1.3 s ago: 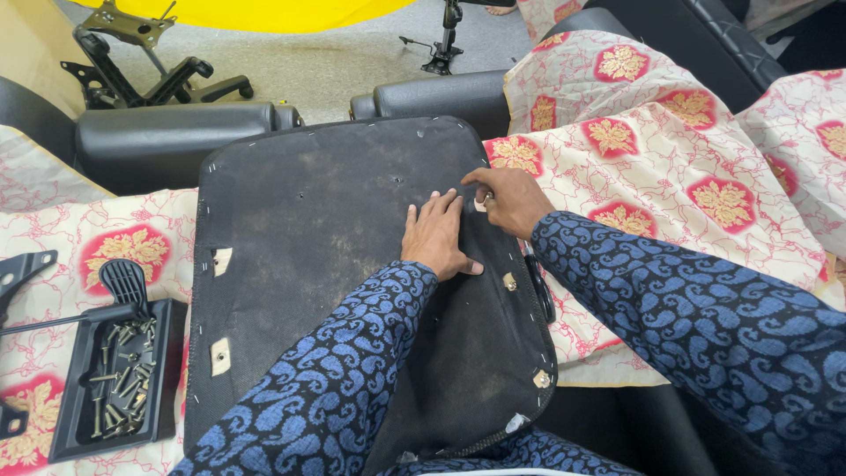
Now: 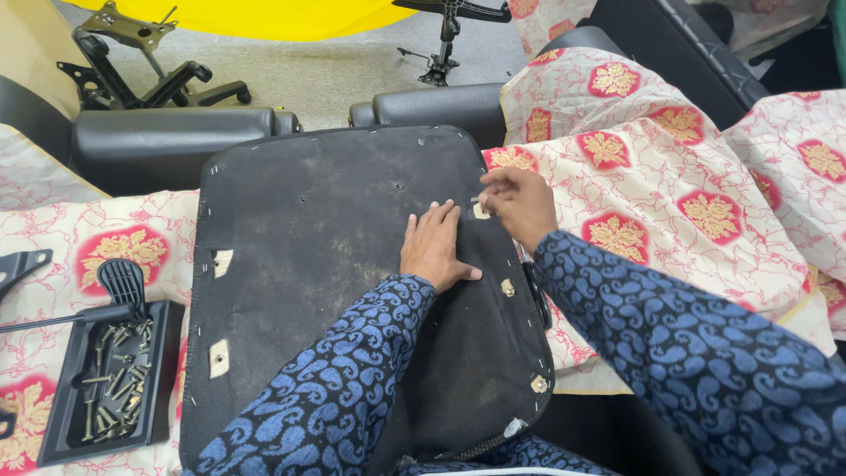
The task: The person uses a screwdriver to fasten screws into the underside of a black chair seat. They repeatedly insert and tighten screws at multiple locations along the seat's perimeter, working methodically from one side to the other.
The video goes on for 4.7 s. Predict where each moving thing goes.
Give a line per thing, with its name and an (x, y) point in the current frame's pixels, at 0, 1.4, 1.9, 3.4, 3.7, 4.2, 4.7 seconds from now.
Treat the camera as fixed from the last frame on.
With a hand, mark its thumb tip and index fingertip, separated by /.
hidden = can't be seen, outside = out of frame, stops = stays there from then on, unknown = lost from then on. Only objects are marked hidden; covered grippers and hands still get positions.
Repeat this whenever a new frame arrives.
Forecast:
black-handled screwdriver: (534, 284) (534, 284) (528, 253) (588, 259) (578, 270) (564, 267) (540, 244)
left hand: (476, 278)/(453, 207) (103, 380)/(50, 378) (418, 314)/(406, 267) (511, 357)/(504, 284) (513, 357)/(503, 281) (513, 357)/(504, 282) (511, 349)/(505, 279)
right hand: (485, 199)/(483, 182) (244, 336)/(242, 328) (523, 274)/(531, 259) (632, 218)/(659, 205) (606, 230)/(649, 205) (586, 233)/(629, 209) (559, 218)/(586, 189)

